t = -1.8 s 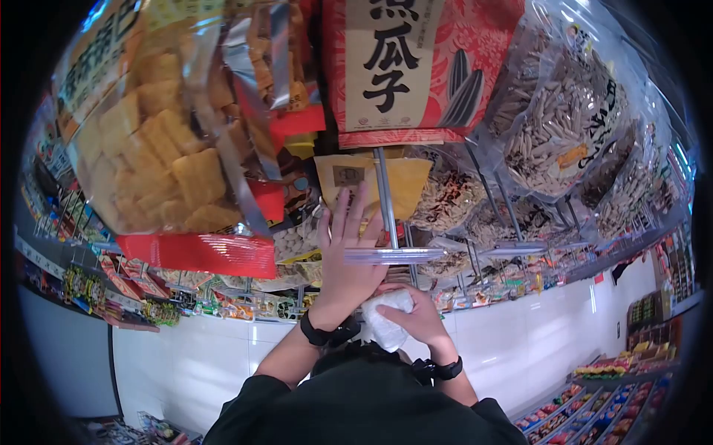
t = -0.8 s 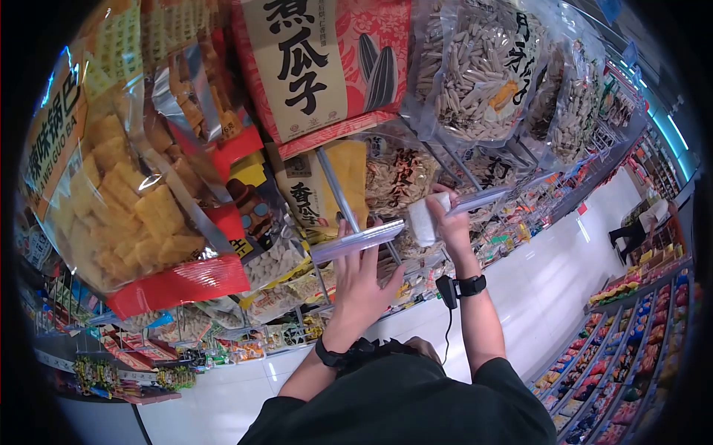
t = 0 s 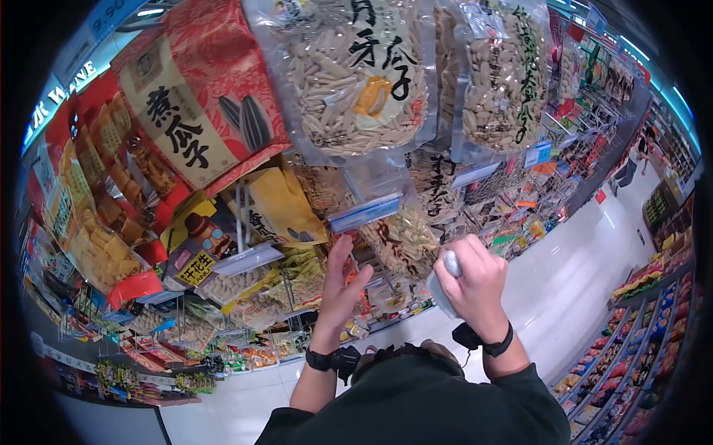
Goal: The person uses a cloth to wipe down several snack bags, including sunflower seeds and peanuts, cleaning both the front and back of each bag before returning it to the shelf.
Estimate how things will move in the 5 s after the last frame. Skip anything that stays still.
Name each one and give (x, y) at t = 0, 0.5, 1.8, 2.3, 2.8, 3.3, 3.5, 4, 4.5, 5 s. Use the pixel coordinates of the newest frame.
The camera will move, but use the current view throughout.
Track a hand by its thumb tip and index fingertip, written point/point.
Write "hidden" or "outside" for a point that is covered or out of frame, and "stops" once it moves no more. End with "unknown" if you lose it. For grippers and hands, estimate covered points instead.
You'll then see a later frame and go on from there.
white cloth: (442, 284) (498, 308) (464, 304) (437, 339) (434, 363) (468, 309) (476, 310) (437, 369) (446, 340) (449, 317)
clear seed bag with red-black lettering: (396, 228) (438, 272) (446, 331) (442, 324) (383, 326) (402, 332) (424, 325) (389, 341) (417, 339) (417, 338)
left hand: (371, 270)/(345, 235) (413, 304)/(406, 275) (442, 343)/(431, 326) (427, 344)/(419, 330) (376, 359)/(368, 340) (384, 364)/(376, 344) (407, 349)/(379, 335) (430, 350)/(419, 320) (422, 358)/(420, 328) (421, 364)/(410, 336)
right hand: (442, 259)/(451, 256) (487, 283)/(491, 282) (470, 313)/(459, 304) (451, 353)/(437, 344) (454, 369)/(439, 374) (464, 309)/(449, 298) (465, 331)/(447, 303) (453, 381)/(440, 372) (454, 352)/(441, 330) (461, 331)/(445, 315)

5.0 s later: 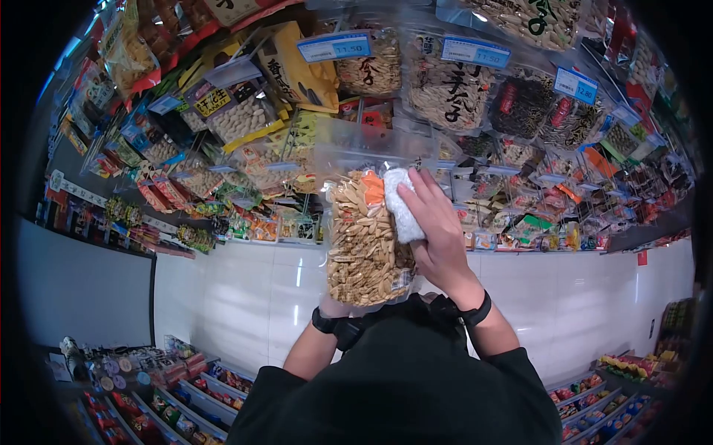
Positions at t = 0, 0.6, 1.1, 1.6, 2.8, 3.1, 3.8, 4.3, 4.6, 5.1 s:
white cloth: (403, 205) (400, 217) (374, 229) (425, 223) (421, 113) (421, 114) (405, 94) (429, 110) (446, 121) (470, 125)
clear seed bag with red-black lettering: (368, 220) (361, 232) (368, 216) (376, 199) (370, 100) (372, 87) (353, 60) (360, 73) stops
right hand: (415, 235)/(395, 194) (418, 244)/(391, 206) (397, 256)/(364, 218) (397, 241)/(411, 193) (382, 126)/(398, 99) (384, 124)/(403, 102) (385, 92)/(398, 74) (398, 107)/(408, 92) (440, 124)/(447, 118) (477, 119)/(479, 120)

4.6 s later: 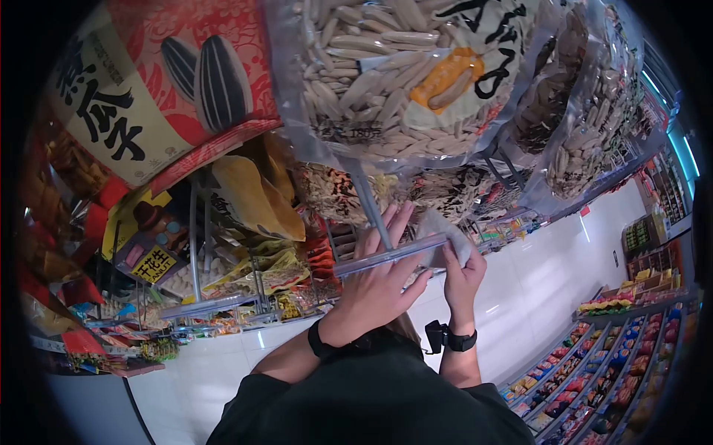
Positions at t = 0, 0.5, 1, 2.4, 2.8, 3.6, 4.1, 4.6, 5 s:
white cloth: (446, 239) (466, 232) (460, 238) (474, 423) (502, 404) (502, 389) (471, 421) (504, 378) (474, 427)
clear seed bag with black lettering: (448, 195) (448, 195) hidden (474, 388) (479, 425) (482, 407) (454, 379) (450, 403) (455, 401)
left hand: (425, 273)/(432, 235) (429, 244)/(405, 200) (459, 250)/(448, 224) (470, 418)/(458, 406) (476, 442)/(464, 432) (482, 427)/(465, 414) (423, 415)/(436, 390) (419, 435)/(424, 406) (426, 433)/(434, 406)
right hand: (442, 246)/(444, 232) (473, 226)/(471, 223) (466, 249)/(461, 226) (481, 418)/(473, 429) (503, 404)/(499, 409) (503, 390)/(501, 389) (481, 416)/(469, 431) (510, 376)/(503, 381) (483, 420)/(472, 437)

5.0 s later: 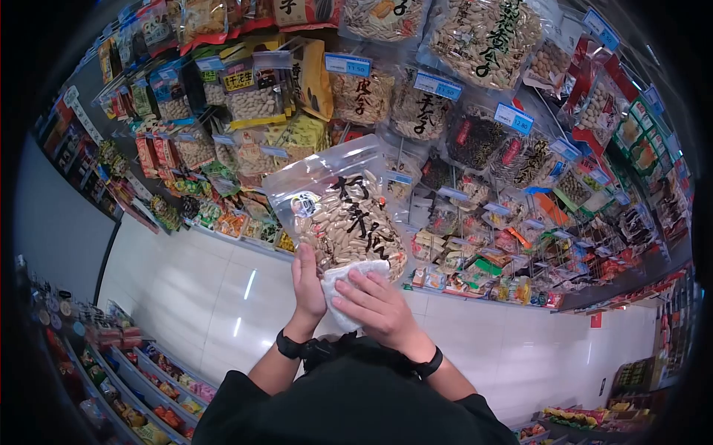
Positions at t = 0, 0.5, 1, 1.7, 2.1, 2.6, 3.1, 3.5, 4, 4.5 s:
white cloth: (350, 294) (423, 258) (396, 276) (337, 315) (357, 271) (380, 257) (344, 274) (339, 279) (398, 278) (396, 286)
clear seed bag with black lettering: (345, 217) (342, 230) (340, 230) (308, 236) (331, 262) (361, 288) (340, 293) (329, 282) (368, 265) (366, 273)
left hand: (304, 244)/(329, 236) (310, 249)/(321, 234) (334, 251)/(313, 221) (328, 270)/(353, 256) (329, 275)/(355, 264) (342, 262)/(376, 269) (330, 273)/(352, 269) (312, 257)/(337, 255) (343, 252)/(327, 238) (321, 236)/(323, 235)
right hand: (365, 308)/(339, 296) (429, 261)/(428, 243) (374, 300)/(386, 265) (349, 338)/(327, 315) (364, 299)/(349, 265) (383, 281)/(374, 245) (353, 300)/(337, 265) (344, 305)/(336, 268) (371, 284)/(379, 269) (371, 293)/(378, 278)

